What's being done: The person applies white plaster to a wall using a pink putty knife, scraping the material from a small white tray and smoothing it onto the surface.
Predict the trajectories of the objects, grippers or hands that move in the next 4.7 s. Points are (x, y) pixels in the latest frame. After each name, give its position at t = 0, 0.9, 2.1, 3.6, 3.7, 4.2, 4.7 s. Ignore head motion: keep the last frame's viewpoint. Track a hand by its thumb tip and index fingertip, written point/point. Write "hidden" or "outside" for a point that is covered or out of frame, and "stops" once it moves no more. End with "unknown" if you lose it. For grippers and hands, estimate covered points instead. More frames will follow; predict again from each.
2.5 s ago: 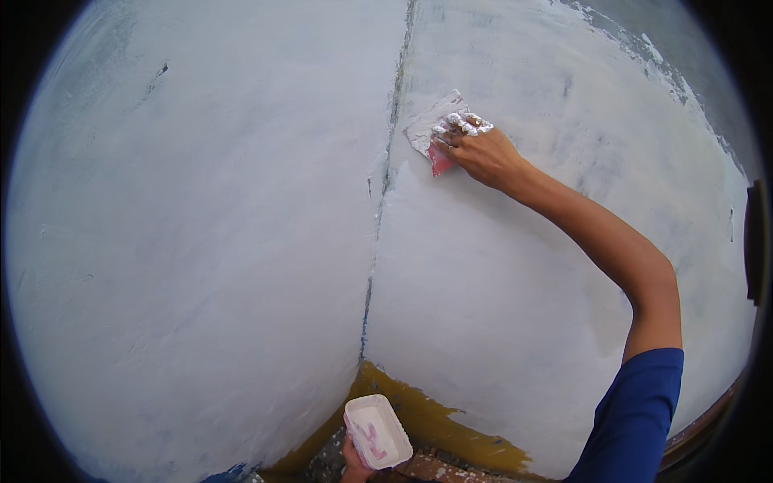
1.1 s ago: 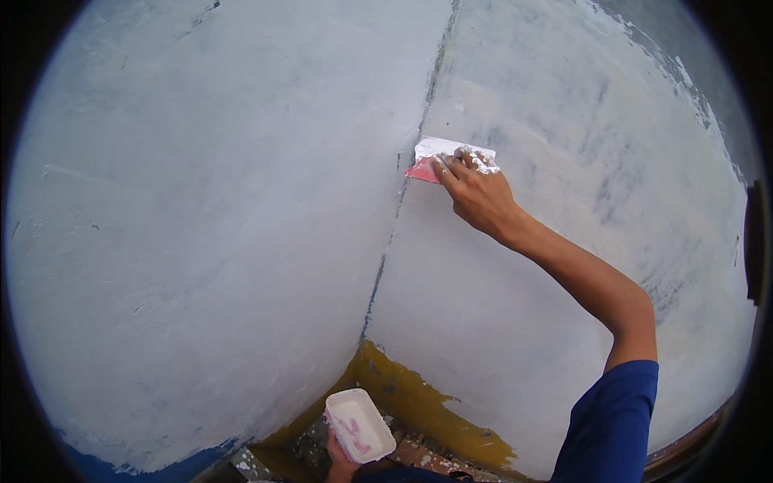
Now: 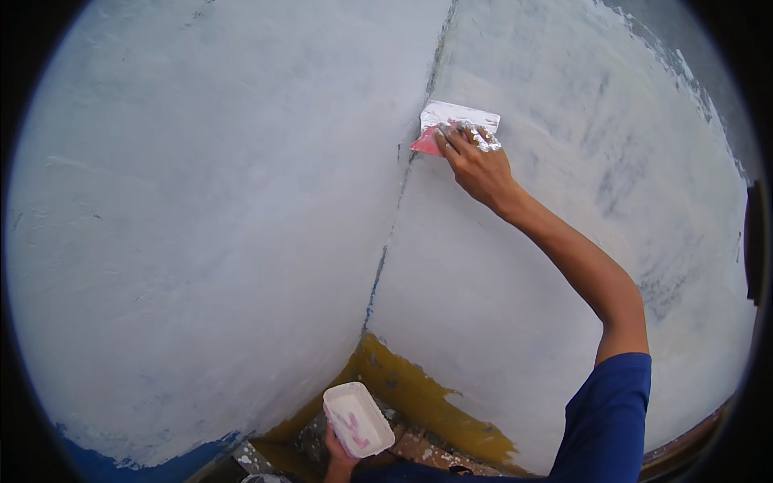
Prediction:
pink putty knife: (452, 127) (441, 170) (476, 119) (447, 166) (446, 171) (452, 129) (451, 72)
right hand: (461, 162)/(443, 139) (459, 183)/(439, 162) (466, 154)/(460, 139) (459, 179)/(446, 164) (450, 188)/(442, 176) (478, 139)/(460, 140) (471, 94)/(454, 83)

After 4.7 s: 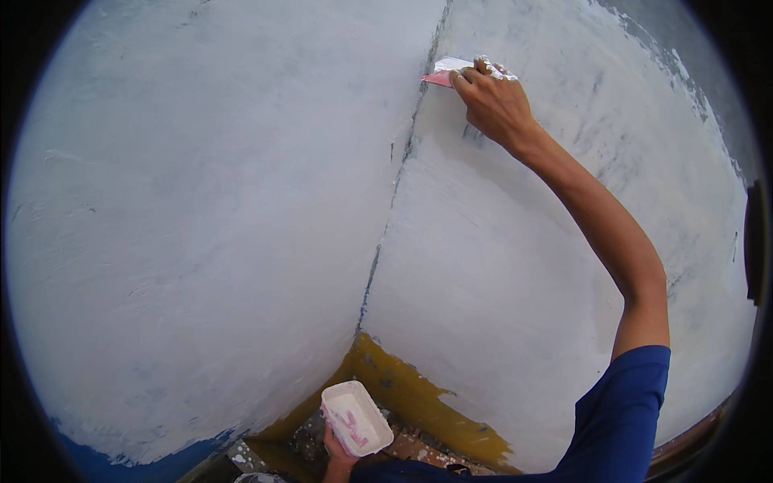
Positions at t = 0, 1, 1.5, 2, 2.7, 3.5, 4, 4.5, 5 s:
pink putty knife: (457, 72) (492, 72) (433, 190) (488, 173) (466, 125) (494, 169) (507, 124) (485, 159) (538, 34)
right hand: (476, 95)/(458, 83) (509, 94)/(491, 78) (445, 205)/(435, 190) (505, 192)/(484, 173) (481, 153)/(459, 135) (488, 199)/(483, 184) (508, 153)/(492, 131) (482, 196)/(472, 177) (564, 55)/(551, 40)

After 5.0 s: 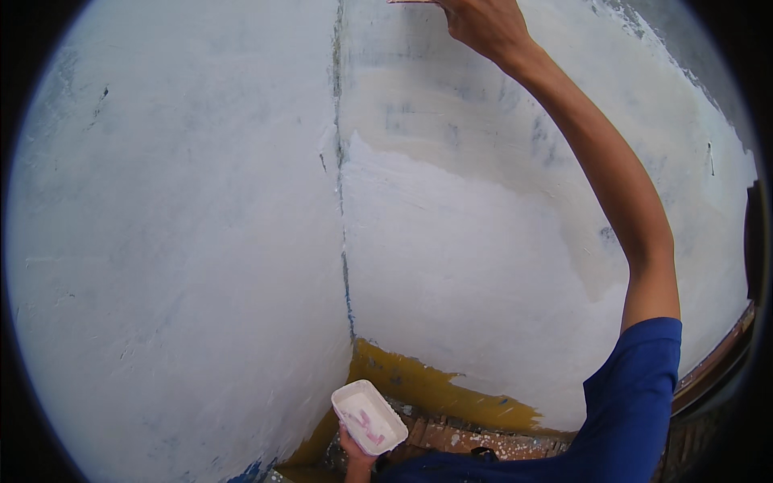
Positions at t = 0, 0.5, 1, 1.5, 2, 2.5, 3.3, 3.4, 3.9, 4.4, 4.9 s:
pink putty knife: (413, 2) (395, 177) (395, 276) (376, 400) (395, 400) (413, 389) (396, 397) (397, 394) (406, 398) (457, 379) (627, 192)
small white plaster tray: (370, 418) (364, 421) (358, 421) (353, 411) (382, 406) (401, 393) (392, 396) (391, 396) (395, 399) (412, 398) (409, 393)
left hand: (339, 424)/(351, 409) (337, 426)/(350, 409) (329, 429)/(343, 410) (321, 416)/(340, 396) (355, 412)/(370, 393) (372, 397)/(386, 379) (362, 403)/(376, 384) (362, 403)/(376, 385) (371, 402)/(382, 386) (388, 401)/(402, 389) (382, 388)/(401, 380)
right hand: (445, 13)/(429, 3) (415, 186)/(394, 175) (414, 283)/(401, 273) (392, 410)/(387, 390) (410, 412)/(403, 390) (424, 400)/(421, 381) (410, 409)/(403, 387) (411, 405)/(405, 387) (417, 401)/(407, 389) (467, 376)/(455, 366) (641, 204)/(636, 183)

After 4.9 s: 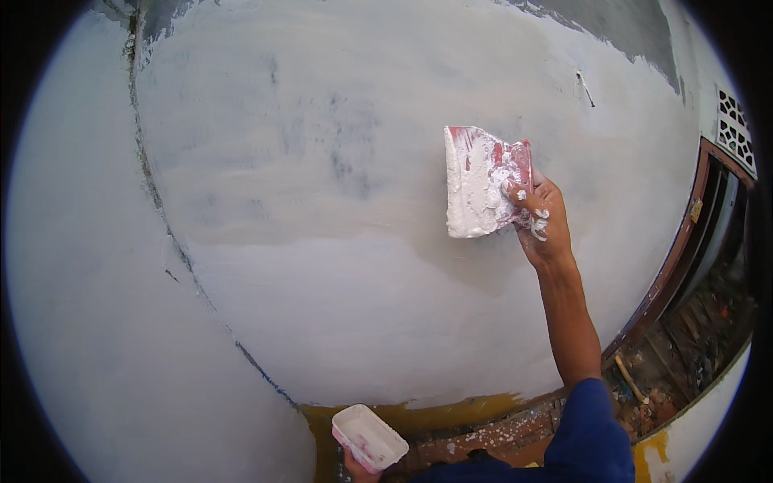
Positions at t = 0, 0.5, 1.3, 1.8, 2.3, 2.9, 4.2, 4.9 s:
pink putty knife: (486, 181) (561, 228) (560, 226) (509, 249) (510, 244) (584, 196) (575, 205) (553, 270)
small white plaster tray: (370, 438) (354, 452) (360, 450) (364, 440) (358, 450) hidden (356, 441) (350, 446)
right hand: (507, 188)/(497, 164) (574, 230)/(574, 217) (559, 254)/(564, 231) (516, 277)/(516, 250) (510, 281)/(507, 251) (581, 228)/(584, 202) (570, 241)/(569, 213) (536, 298)/(547, 273)

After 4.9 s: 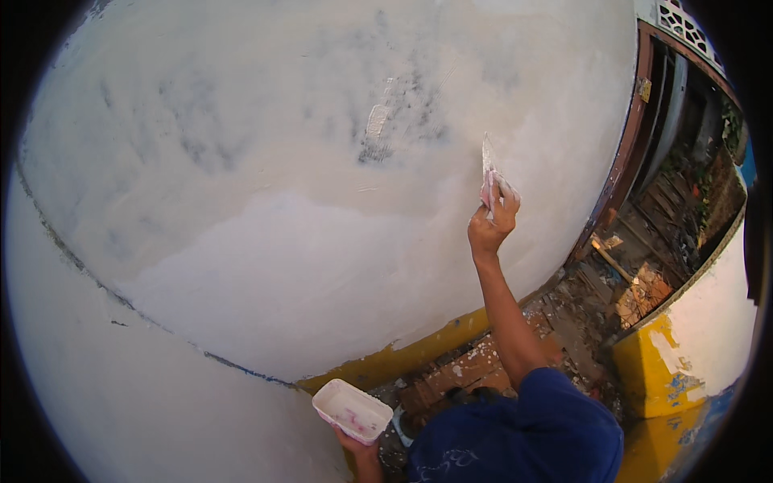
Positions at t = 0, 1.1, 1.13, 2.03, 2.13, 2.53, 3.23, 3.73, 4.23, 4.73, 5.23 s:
pink putty knife: (489, 171) (414, 140) (422, 122) (424, 243) (457, 195) (438, 177) (490, 211) (498, 187) (490, 183) (473, 173) (520, 175)
small white plaster tray: (353, 411) (352, 405) (352, 404) (351, 403) (351, 402) (354, 410) (351, 406) (354, 402) stops
left hand: (332, 423)/(342, 401) (330, 419)/(343, 397) (330, 418)/(342, 396) (330, 416)/(343, 394) (329, 413)/(341, 391) (332, 424)/(346, 401) (330, 419)/(343, 397) (332, 415)/(345, 393) (334, 411)/(348, 390) stops
right hand: (480, 206)/(483, 177) (441, 174)/(422, 143) (449, 156)/(432, 122) (441, 270)/(426, 248) (471, 221)/(462, 195) (460, 211)/(440, 183) (486, 228)/(490, 208) (492, 216)/(500, 190) (488, 213)/(491, 184) (472, 206)/(472, 176) (517, 192)/(523, 174)

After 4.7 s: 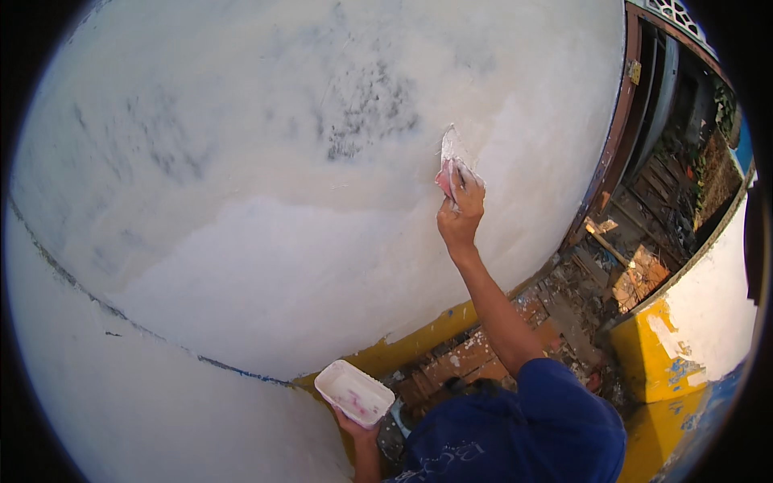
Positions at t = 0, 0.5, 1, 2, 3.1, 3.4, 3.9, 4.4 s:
pink putty knife: (452, 162) (503, 161) (431, 168) (422, 166) (368, 197) (466, 174) (405, 193) (408, 182)
right hand: (453, 196)/(451, 165) (500, 179)/(506, 160) (430, 203)/(427, 169) (424, 201)/(422, 164) (376, 232)/(357, 204) (469, 195)/(470, 172) (418, 218)/(410, 189) (422, 209)/(412, 178)

